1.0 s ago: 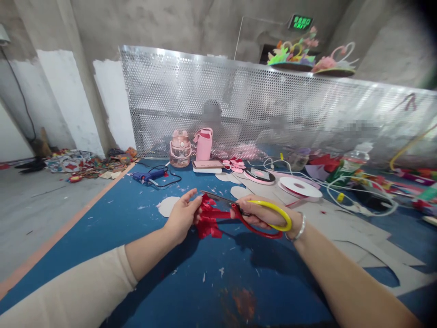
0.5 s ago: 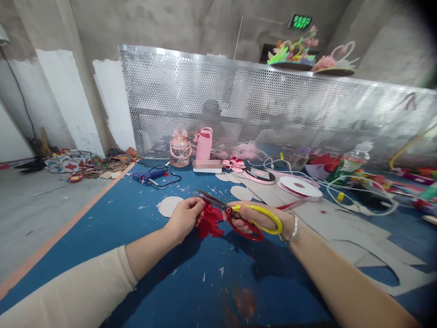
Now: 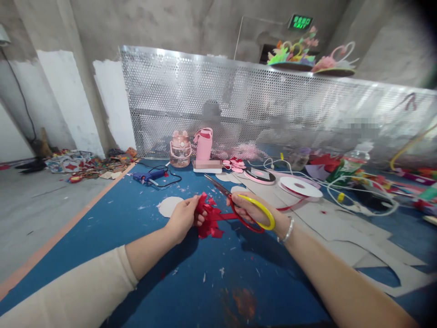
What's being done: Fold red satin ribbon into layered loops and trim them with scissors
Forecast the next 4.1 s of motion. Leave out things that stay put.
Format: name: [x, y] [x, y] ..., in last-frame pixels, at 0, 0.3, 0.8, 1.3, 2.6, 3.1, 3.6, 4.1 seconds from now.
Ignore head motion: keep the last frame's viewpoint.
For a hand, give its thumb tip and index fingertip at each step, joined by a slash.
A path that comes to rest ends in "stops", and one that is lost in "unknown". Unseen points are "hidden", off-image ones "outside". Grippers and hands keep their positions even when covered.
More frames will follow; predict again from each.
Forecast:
scissors with yellow and red handles: [240, 203] [234, 203] [251, 188] [259, 198] [247, 209] [250, 208] [251, 205] [246, 204]
left hand: [204, 193]/[204, 207] [211, 197]/[212, 210] [229, 214]/[221, 222] [207, 206]/[206, 206] [216, 206]/[211, 213] [214, 206]/[210, 214] [213, 203]/[208, 212] [213, 202]/[209, 211]
right hand: [228, 195]/[231, 207] [214, 215]/[222, 203] [226, 195]/[234, 188] [247, 206]/[243, 199] [238, 208]/[243, 220] [239, 214]/[243, 218] [245, 197]/[241, 216] [248, 199]/[232, 212]

